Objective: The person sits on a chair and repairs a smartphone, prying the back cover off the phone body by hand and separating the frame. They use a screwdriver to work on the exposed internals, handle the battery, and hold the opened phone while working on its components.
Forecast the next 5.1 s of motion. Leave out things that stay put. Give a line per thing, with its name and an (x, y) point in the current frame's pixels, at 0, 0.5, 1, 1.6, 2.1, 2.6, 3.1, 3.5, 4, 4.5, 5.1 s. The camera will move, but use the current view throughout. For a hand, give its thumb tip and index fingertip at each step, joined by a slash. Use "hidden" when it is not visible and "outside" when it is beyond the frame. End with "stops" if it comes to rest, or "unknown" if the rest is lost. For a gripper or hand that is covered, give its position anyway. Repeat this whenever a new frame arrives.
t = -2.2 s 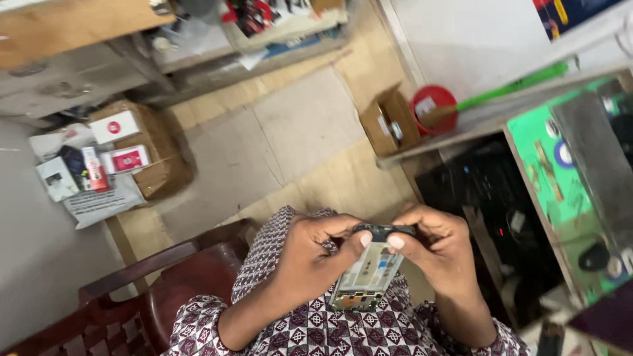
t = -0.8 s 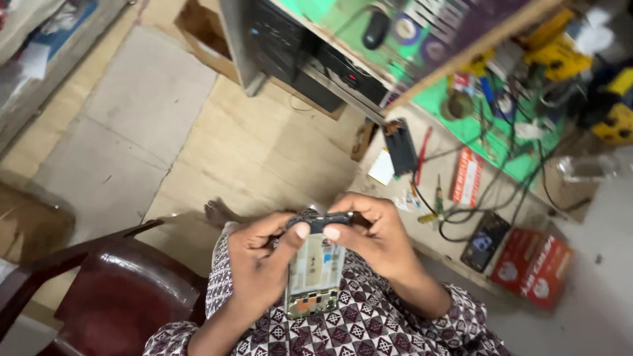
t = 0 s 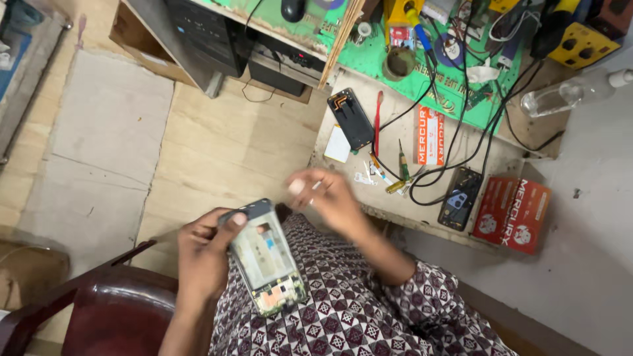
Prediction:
opened smartphone body: (265, 258) (232, 242) (219, 238) (257, 206) (227, 212) (194, 211) (123, 204) outside outside outside outside
black phone screen panel with orange flex: (351, 119) (348, 114) (363, 115) (300, 147) (243, 174) (210, 170) (132, 156) outside outside outside outside
white phone battery: (337, 144) (337, 144) (337, 144) (337, 144) (337, 144) (336, 137) (337, 131) (151, 113) outside outside (118, 55)
left hand: (242, 217)/(248, 216) (190, 218)/(199, 216) (173, 217)/(181, 213) (227, 174)/(236, 170) (207, 169)/(215, 164) (165, 172)/(172, 166) (75, 168)/(87, 165) outside outside outside outside
right hand: (297, 190)/(292, 187) (340, 138)/(366, 107) (354, 134)/(379, 112) (303, 179)/(329, 140) (260, 207)/(277, 152) (321, 149)/(348, 130) (325, 127)/(333, 126) (136, 104)/(134, 104) outside outside (68, 27)/(90, 18)

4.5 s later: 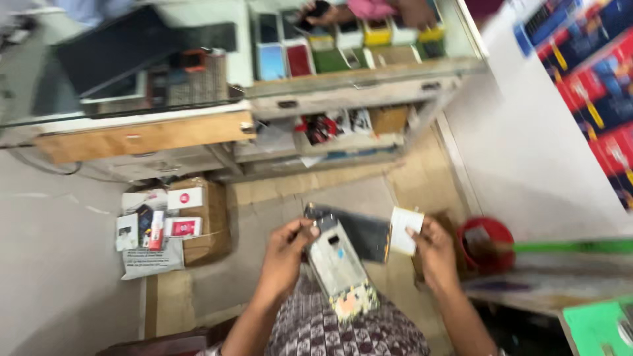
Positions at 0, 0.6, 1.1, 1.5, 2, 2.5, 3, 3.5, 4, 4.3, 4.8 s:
opened smartphone body: (339, 267) (438, 311) outside outside outside outside outside outside outside outside outside
black phone screen panel with orange flex: (351, 233) (460, 289) outside outside outside outside outside stops
white phone battery: (405, 230) outside outside outside stops
left hand: (314, 230)/(320, 233) (443, 265)/(448, 264) (566, 352)/(564, 351) outside outside outside outside outside outside outside outside
right hand: (407, 230)/(408, 220) outside outside outside outside outside outside outside outside outside outside

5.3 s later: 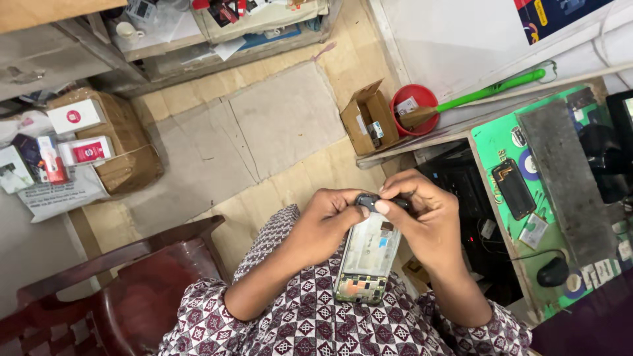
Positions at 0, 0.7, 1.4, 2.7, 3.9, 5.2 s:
opened smartphone body: (370, 249) (415, 306) outside outside (344, 329) (319, 298)
green and yellow screwdriver: hidden outside outside outside (356, 295) (334, 263)
left hand: (367, 215)/(378, 218) (432, 278)/(434, 283) outside outside (328, 305)/(339, 287) (309, 268)/(321, 257)
right hand: (381, 206)/(385, 197) (441, 276)/(442, 269) outside outside outside/(367, 342) (326, 312)/(355, 304)

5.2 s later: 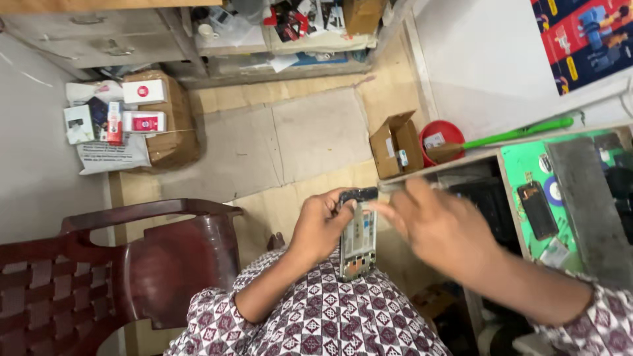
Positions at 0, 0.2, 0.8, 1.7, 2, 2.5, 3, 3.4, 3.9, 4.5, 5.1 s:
opened smartphone body: (358, 234) (344, 233) (313, 227) (307, 230) (304, 238) (301, 250) (313, 252) (351, 229) (461, 270) (451, 270) (447, 275)
green and yellow screwdriver: (376, 206) (357, 200) (331, 188) hidden hidden hidden hidden (430, 226) (531, 258) (579, 246) (560, 233)
left hand: (354, 205)/(365, 199) (342, 204)/(353, 199) (307, 192)/(318, 193) (300, 195)/(311, 195) (298, 202)/(309, 202) (290, 214)/(302, 214) (306, 209)/(315, 213) (332, 191)/(329, 205) (461, 234)/(461, 237) (460, 230)/(463, 227) (452, 234)/(458, 230)
right hand: (377, 216)/(404, 212) (363, 218)/(369, 205) (327, 202)/(349, 187) (307, 201)/(328, 194) (304, 205)/(327, 195) (301, 221)/(318, 209) (323, 220)/(334, 212) (425, 238)/(421, 214) (487, 250)/(477, 252) (556, 239)/(560, 237) (545, 225)/(559, 225)

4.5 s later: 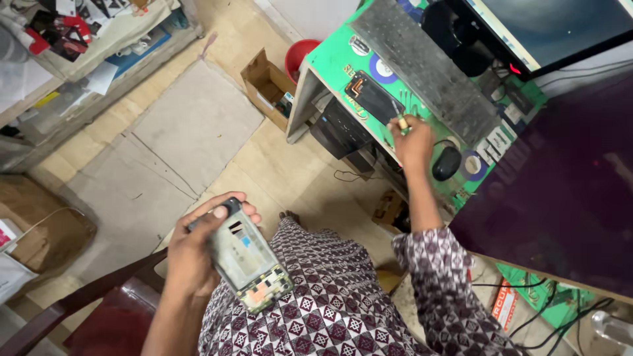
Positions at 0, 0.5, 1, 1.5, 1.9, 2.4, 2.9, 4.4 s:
opened smartphone body: (243, 256) (226, 272) (216, 279) (220, 279) (249, 271) (236, 278) (151, 307) (95, 340)
green and yellow screwdriver: (403, 123) (393, 114) (382, 112) (401, 107) (390, 111) (381, 108) (247, 179) (89, 253)
left hand: (226, 211)/(244, 197) (203, 229)/(228, 211) (193, 235)/(219, 215) (197, 237)/(222, 214) (229, 231)/(250, 210) (218, 240)/(237, 218) (120, 273)/(156, 235) (69, 307)/(100, 281)
right hand: (389, 124)/(391, 120) (381, 114)/(393, 105) (371, 111)/(377, 106) (386, 109)/(388, 103) (378, 111)/(388, 103) (373, 108)/(378, 104) (234, 185)/(234, 182) (83, 281)/(81, 276)

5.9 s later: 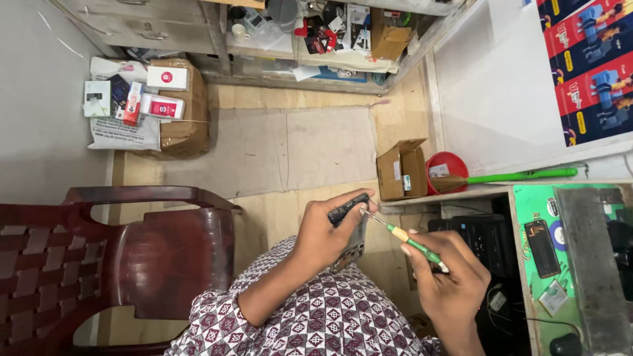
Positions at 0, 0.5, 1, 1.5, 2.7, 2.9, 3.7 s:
opened smartphone body: (354, 235) (354, 230) (349, 219) (351, 219) (348, 214) (352, 215) (374, 228)
green and yellow screwdriver: (405, 237) (403, 238) (401, 234) (402, 239) (397, 233) (402, 232) (421, 249)
left hand: (362, 207)/(372, 192) (359, 209)/(370, 192) (356, 212)/(364, 189) (358, 214)/(366, 190) (356, 209)/(363, 187) (360, 213)/(367, 192) (384, 224)/(390, 215)
right hand: (409, 244)/(416, 231) (406, 243)/(410, 231) (405, 241)/(409, 228) (400, 241)/(407, 232) (391, 234)/(398, 227) (403, 229)/(405, 224) (420, 247)/(420, 238)

